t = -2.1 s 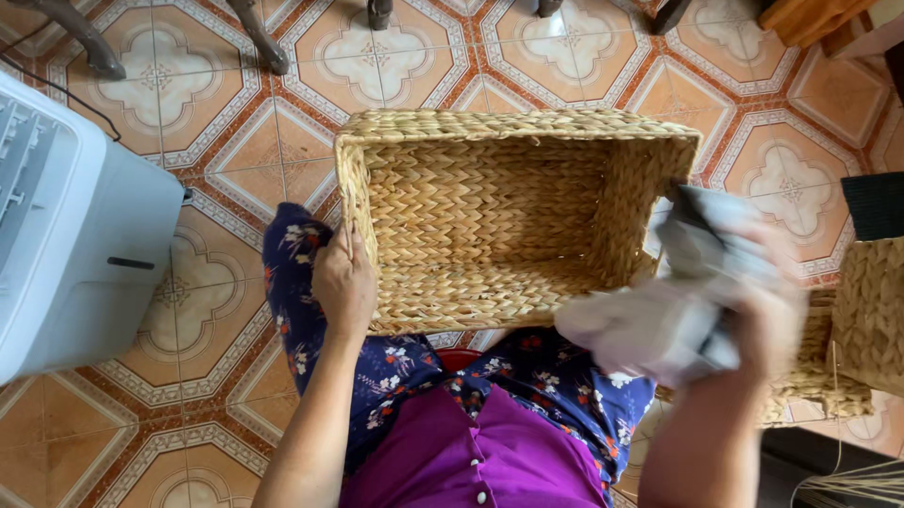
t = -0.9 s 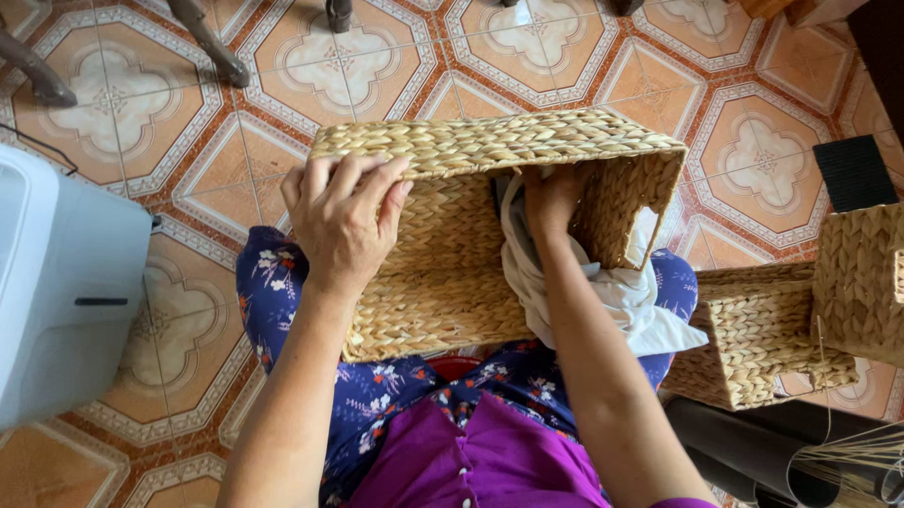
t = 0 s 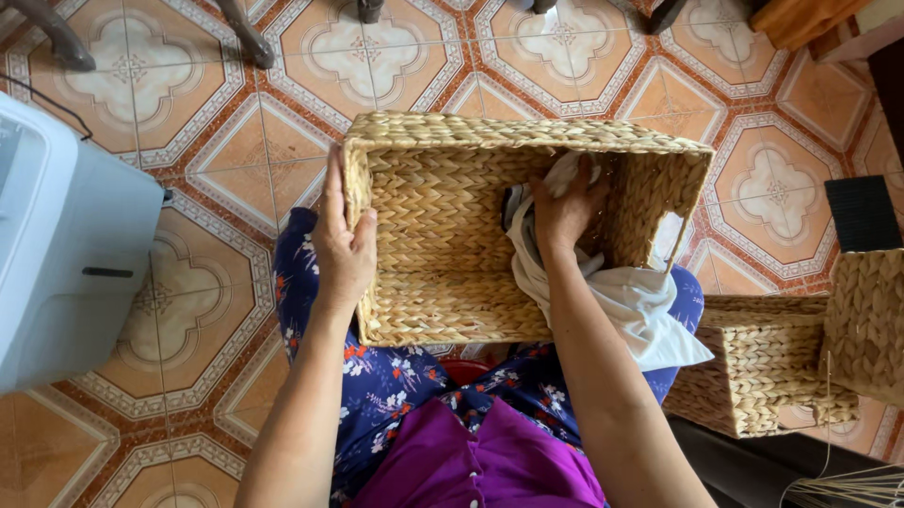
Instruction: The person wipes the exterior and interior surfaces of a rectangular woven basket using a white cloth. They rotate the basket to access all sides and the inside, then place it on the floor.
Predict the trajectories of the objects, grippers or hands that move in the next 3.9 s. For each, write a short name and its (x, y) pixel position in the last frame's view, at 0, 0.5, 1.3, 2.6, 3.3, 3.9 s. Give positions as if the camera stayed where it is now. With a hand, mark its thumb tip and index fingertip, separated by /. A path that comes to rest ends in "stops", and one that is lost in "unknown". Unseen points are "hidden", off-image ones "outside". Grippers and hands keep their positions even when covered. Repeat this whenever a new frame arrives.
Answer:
white cloth with grey trim: (593, 279) (555, 274) (588, 269) (578, 279) (588, 272) (598, 272)
left hand: (365, 208)/(331, 152) (354, 223)/(334, 155) (356, 235)/(341, 173) (352, 240)/(336, 177) (361, 245)/(352, 190) (359, 244)/(348, 193)
right hand: (546, 181)/(588, 158) (415, 193)/(426, 143) (547, 180)/(600, 158) (469, 242)/(447, 211) (507, 233)/(515, 199) (483, 262)/(454, 257)

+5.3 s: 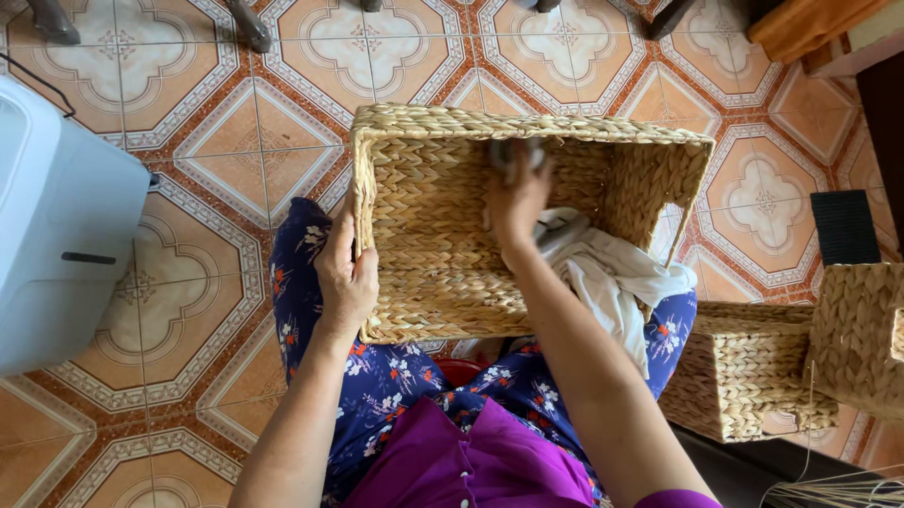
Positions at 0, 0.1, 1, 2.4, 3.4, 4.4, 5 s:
white cloth with grey trim: (593, 264) (570, 257) (537, 260) (532, 264) (478, 253) (450, 254) (478, 253)
right hand: (500, 181)/(516, 143) (456, 179)/(465, 143) (407, 211)/(397, 169) (564, 234)/(571, 233) (500, 205)/(535, 172) (463, 171)/(475, 141) (531, 209)/(534, 165)

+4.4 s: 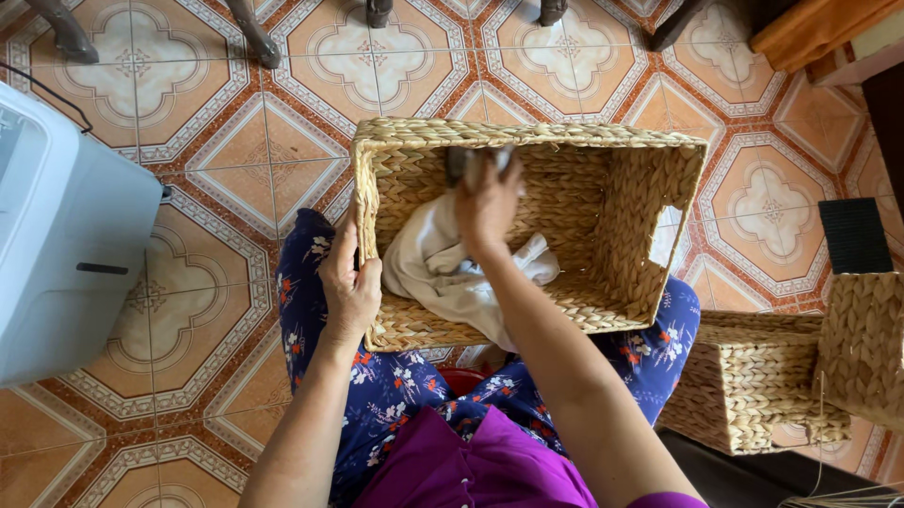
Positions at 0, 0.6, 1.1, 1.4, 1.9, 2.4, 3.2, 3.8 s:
white cloth with grey trim: (455, 261) (483, 260) (444, 263) (446, 270) (507, 258) (416, 268) (430, 255) (491, 226)
right hand: (468, 180)/(480, 150) (535, 217)/(539, 173) (418, 264)/(409, 208) (464, 255)/(452, 221) (556, 245)/(577, 226) (461, 259)/(447, 248) (456, 261)/(466, 226) (553, 179)/(579, 150)

